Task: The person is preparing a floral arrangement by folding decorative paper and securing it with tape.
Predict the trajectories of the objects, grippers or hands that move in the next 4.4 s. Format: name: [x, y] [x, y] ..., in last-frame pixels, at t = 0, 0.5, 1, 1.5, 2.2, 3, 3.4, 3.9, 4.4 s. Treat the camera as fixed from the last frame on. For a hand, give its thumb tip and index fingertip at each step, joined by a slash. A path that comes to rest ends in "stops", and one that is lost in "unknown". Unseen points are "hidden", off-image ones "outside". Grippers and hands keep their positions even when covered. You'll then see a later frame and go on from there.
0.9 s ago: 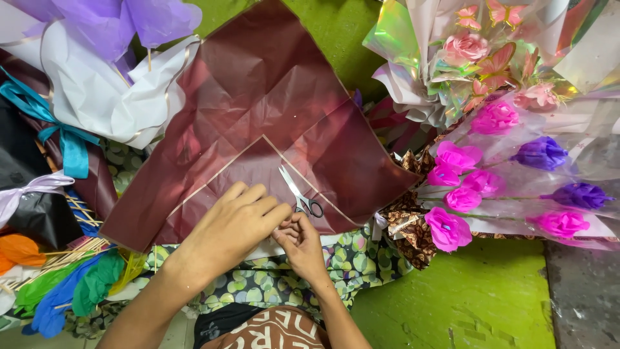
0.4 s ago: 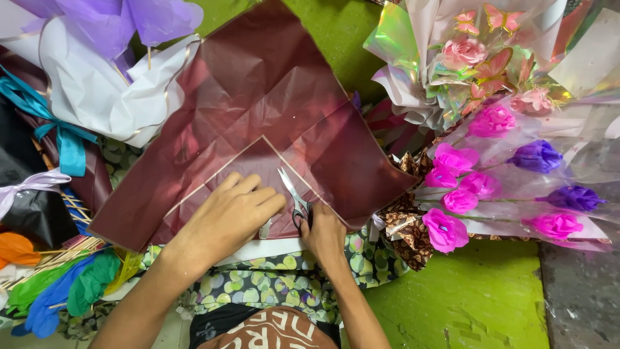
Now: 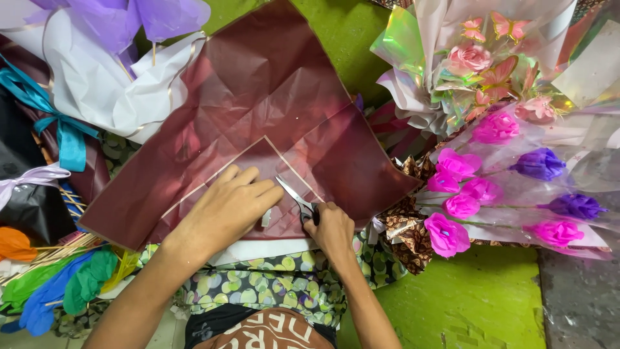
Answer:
black-handled scissors: [302, 204] [314, 202] [309, 207] [312, 214] [303, 215] [313, 203] [305, 203] stops
roll of clear tape: [265, 218] [262, 215] [263, 207] [277, 213] stops
left hand: [259, 204]/[268, 203] [258, 200]/[263, 200] [266, 199]/[267, 196] [262, 194]/[262, 189] [247, 181]/[250, 171] [248, 212]/[250, 211] [251, 220]/[253, 218] [255, 203]/[254, 203] [252, 144]/[247, 144]
right hand: [312, 224]/[319, 215] [326, 226]/[337, 207] [321, 224]/[329, 214] [326, 245]/[335, 213] [319, 235]/[328, 232] [328, 220]/[333, 212] [294, 214]/[293, 204] [268, 198]/[270, 197] [282, 146]/[283, 145]

